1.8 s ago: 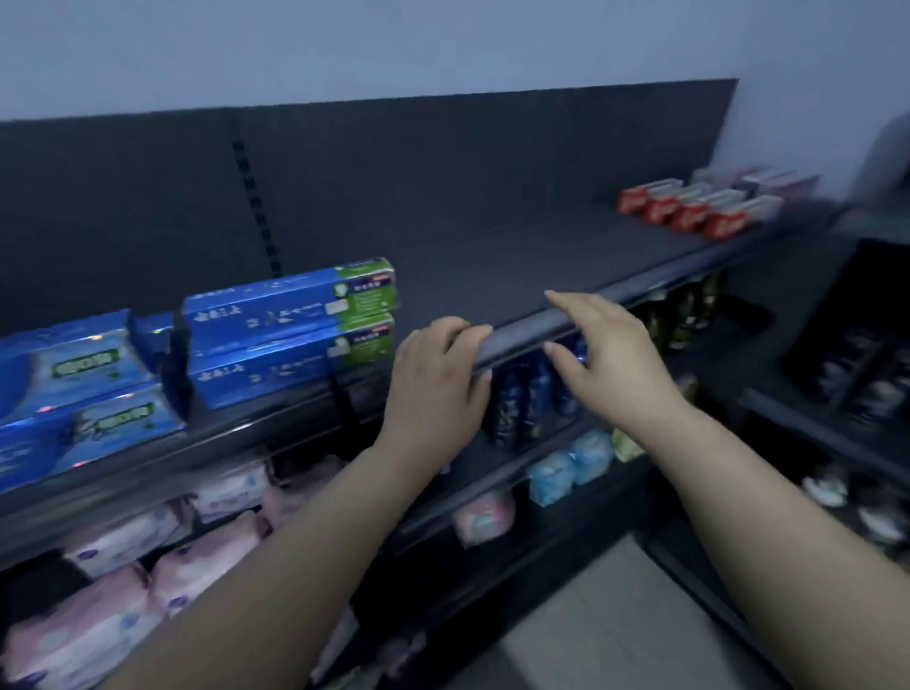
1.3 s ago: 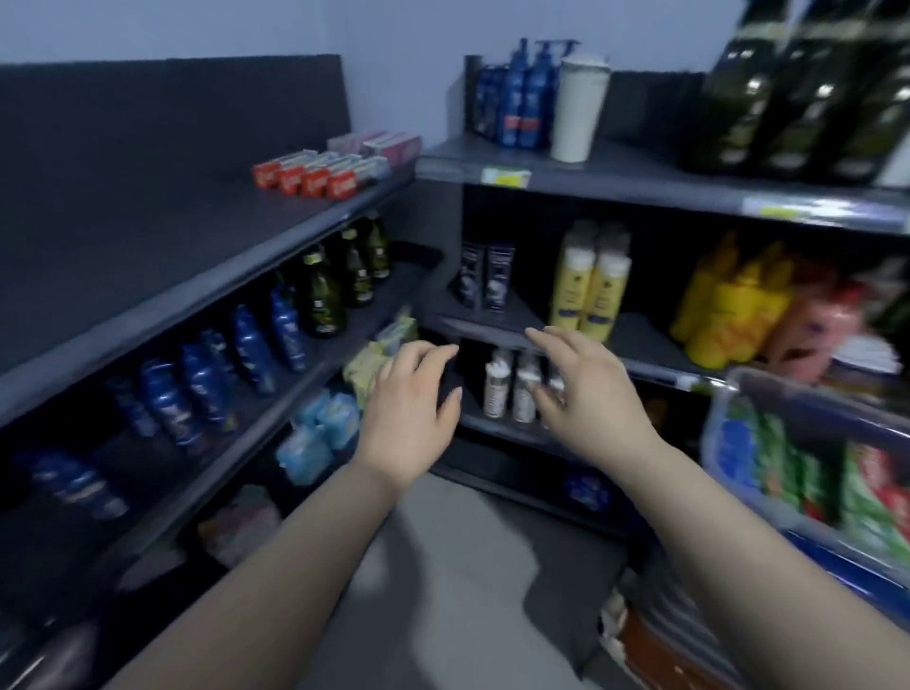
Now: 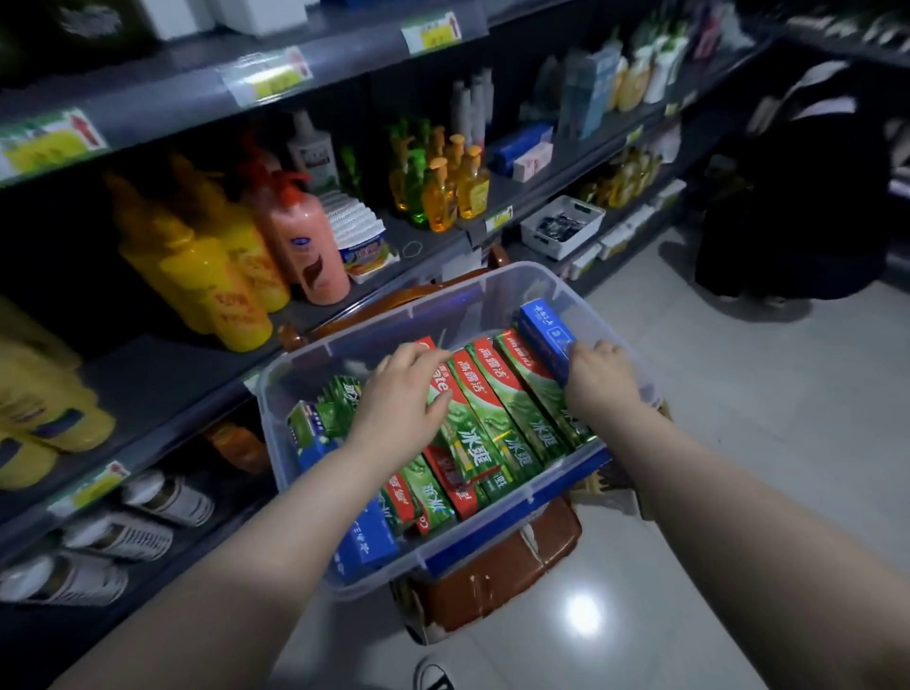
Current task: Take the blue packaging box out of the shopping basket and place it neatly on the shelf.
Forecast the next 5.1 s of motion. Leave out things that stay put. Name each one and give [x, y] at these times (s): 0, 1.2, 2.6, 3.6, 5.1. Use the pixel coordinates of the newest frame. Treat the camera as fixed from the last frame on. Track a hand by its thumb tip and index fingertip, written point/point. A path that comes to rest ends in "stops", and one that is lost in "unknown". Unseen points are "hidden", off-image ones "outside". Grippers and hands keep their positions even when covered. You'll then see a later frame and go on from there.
blue toothpaste box: [549, 339] [144, 395] hidden hidden hidden
blue toothpaste box: [353, 524] [332, 504] hidden hidden hidden
left hand: [450, 387]/[449, 345] [76, 421]/[9, 418] unknown
right hand: [581, 379]/[580, 355] [353, 476]/[292, 461] unknown

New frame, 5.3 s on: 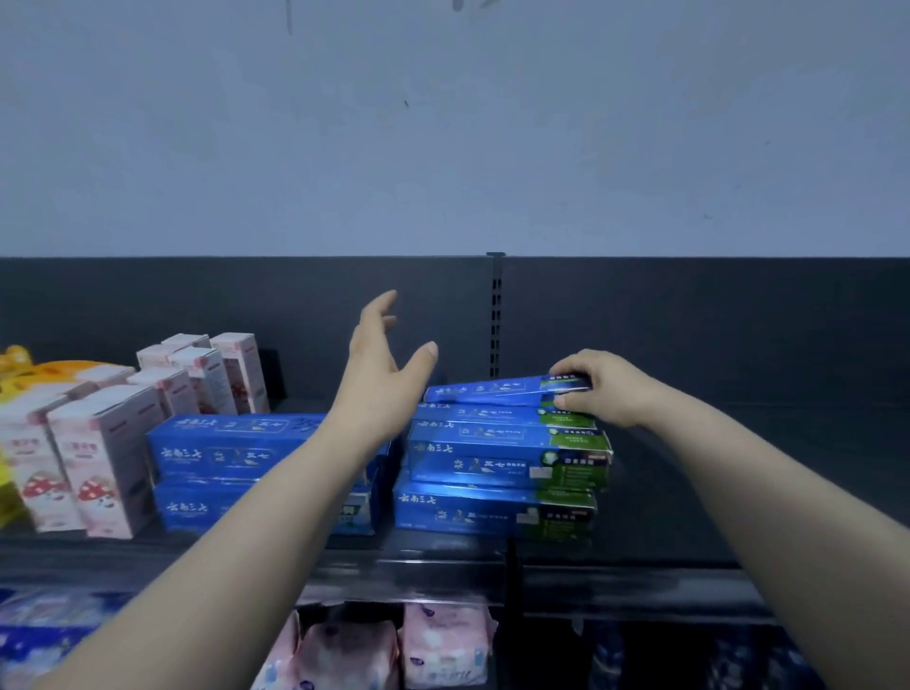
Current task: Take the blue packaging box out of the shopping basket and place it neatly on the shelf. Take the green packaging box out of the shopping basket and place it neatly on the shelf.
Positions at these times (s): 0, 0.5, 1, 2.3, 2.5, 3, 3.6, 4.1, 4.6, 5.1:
blue toothpaste box: [505, 390] [488, 463] hidden hidden hidden hidden hidden hidden hidden hidden
left hand: [427, 339]/[393, 286] [492, 524]/[471, 430] unknown
right hand: [555, 400]/[550, 379] [634, 500]/[637, 430] unknown

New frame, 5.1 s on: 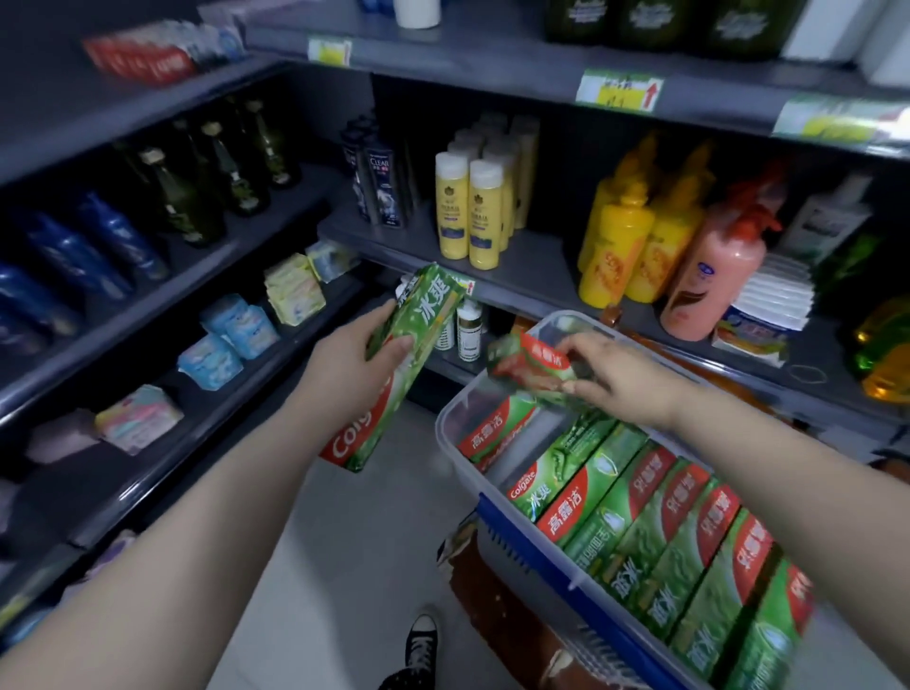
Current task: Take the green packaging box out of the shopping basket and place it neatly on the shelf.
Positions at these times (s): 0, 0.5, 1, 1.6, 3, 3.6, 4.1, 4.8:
green Colgate icy mint toothpaste box: [400, 367] [248, 342] outside outside outside stops
green Colgate icy mint toothpaste box: [537, 368] [438, 285] [75, 226] outside outside stops
left hand: [408, 330]/[390, 289] [242, 296]/[227, 257] outside outside outside [104, 278]/[112, 239] [461, 397]/[480, 345] [501, 345]/[518, 337]
right hand: [561, 384]/[558, 356] [418, 255]/[416, 258] [20, 200]/[34, 199] outside outside [174, 305]/[190, 258] [530, 494]/[557, 436] [542, 428]/[571, 376]

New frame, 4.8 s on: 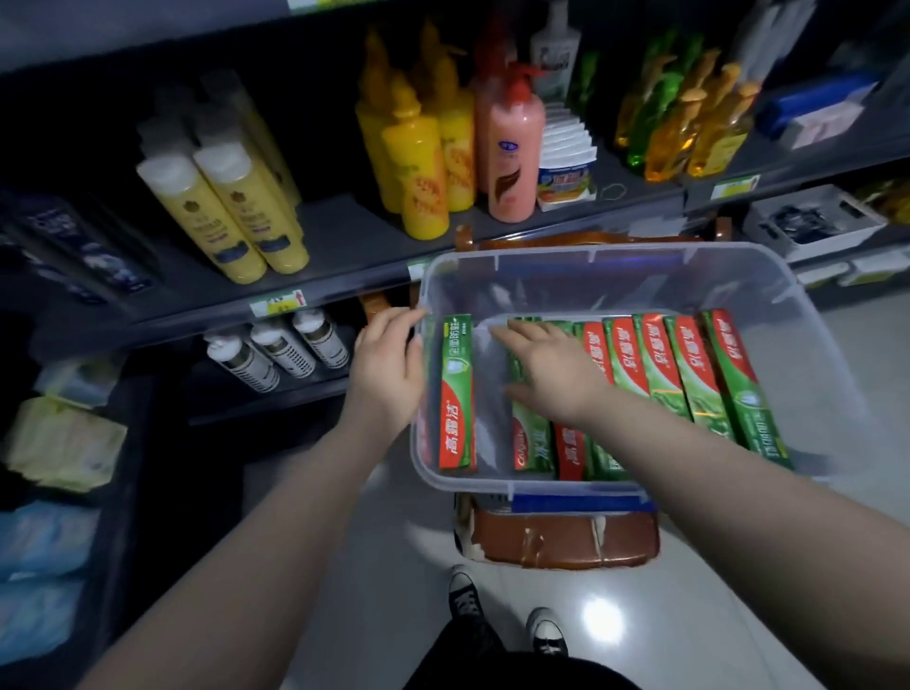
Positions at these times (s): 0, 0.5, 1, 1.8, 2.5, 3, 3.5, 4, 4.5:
green Colgate anti-cavity toothpaste box: [455, 393] [461, 397] [495, 322] [448, 356] [355, 377] outside hidden hidden outside
green Colgate icy mint toothpaste box: [530, 415] [530, 415] [530, 415] [530, 416] [496, 359] [237, 431] hidden hidden hidden
left hand: [415, 339]/[419, 317] [395, 338]/[403, 310] [492, 346]/[462, 297] [404, 371]/[390, 372] [285, 415]/[284, 407] outside unknown
right hand: [502, 384]/[490, 318] [474, 376]/[440, 368] [526, 330]/[500, 296] [532, 398]/[485, 374] [519, 358]/[481, 328] [255, 407]/[249, 366] outside outside outside

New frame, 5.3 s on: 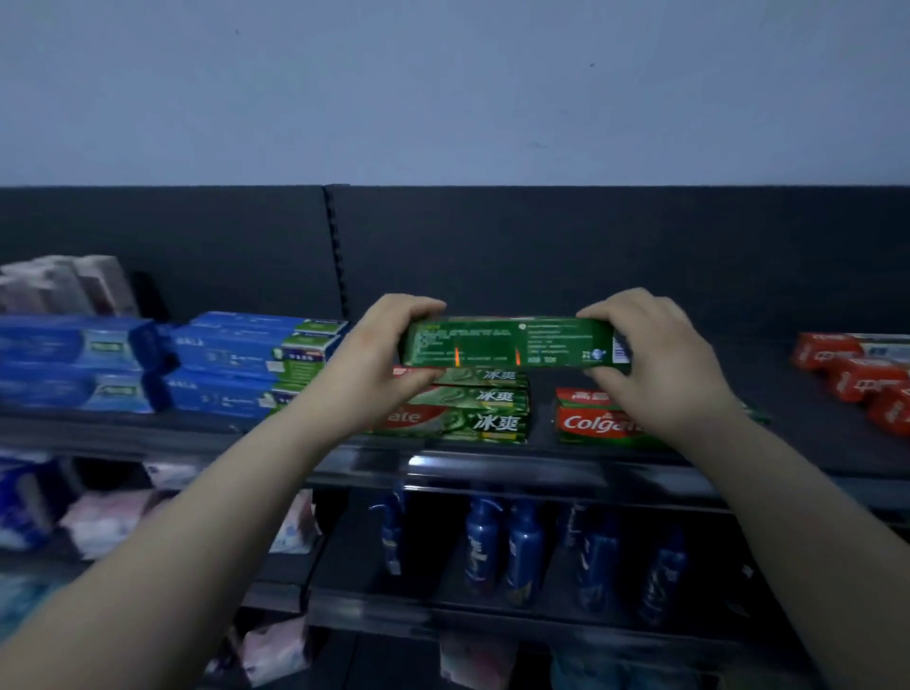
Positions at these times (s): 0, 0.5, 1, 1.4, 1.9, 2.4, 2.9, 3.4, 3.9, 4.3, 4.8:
green Colgate icy mint toothpaste box: [515, 343] [409, 323] [427, 343] [448, 320] [421, 359] [344, 415] stops
left hand: [445, 372]/[443, 304] [359, 353]/[354, 282] [388, 361]/[395, 315] [421, 323]/[428, 301] [428, 348]/[449, 350] outside unknown
right hand: [591, 361]/[578, 318] [495, 361]/[491, 306] [510, 372]/[505, 329] [509, 355]/[539, 284] [518, 468]/[562, 392] outside unknown

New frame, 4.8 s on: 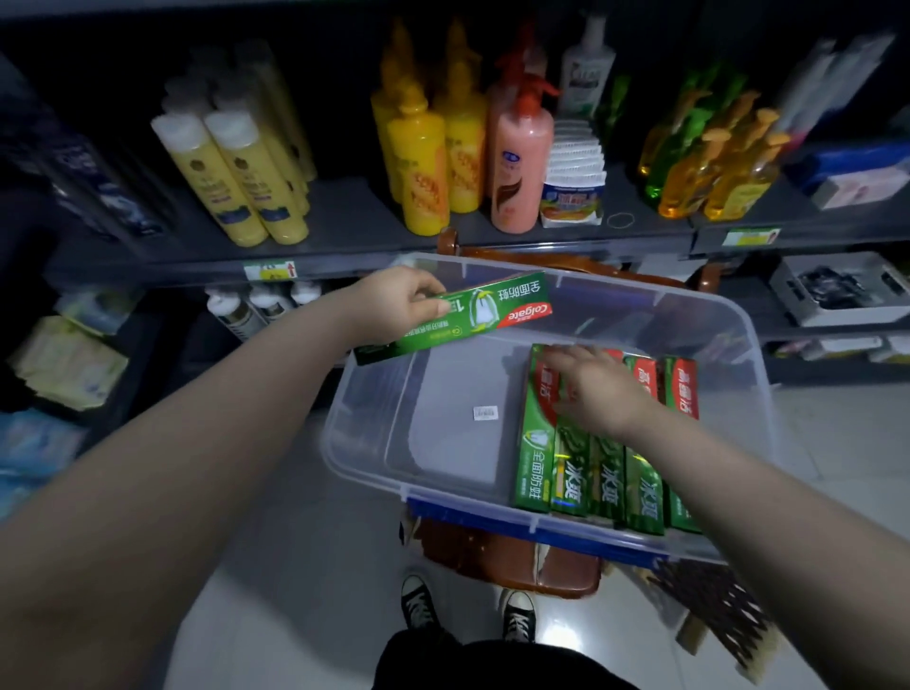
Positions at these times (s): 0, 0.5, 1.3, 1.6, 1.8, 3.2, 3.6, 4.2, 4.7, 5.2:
green Colgate anti-cavity toothpaste box: [455, 317] [425, 304] [441, 303] [439, 319] [433, 330] outside outside hidden hidden outside
green Colgate anti-cavity toothpaste box: [537, 428] [536, 441] [527, 429] [527, 429] [527, 429] [115, 383] outside outside outside outside
left hand: [451, 301]/[447, 292] [416, 295]/[418, 309] [383, 288]/[380, 283] [374, 329]/[361, 305] [363, 346]/[351, 318] outside unknown
right hand: [554, 403]/[535, 349] [544, 410]/[502, 382] [510, 341]/[515, 286] [504, 354]/[508, 295] [505, 353]/[507, 287] [154, 345]/[167, 349] outside outside outside outside

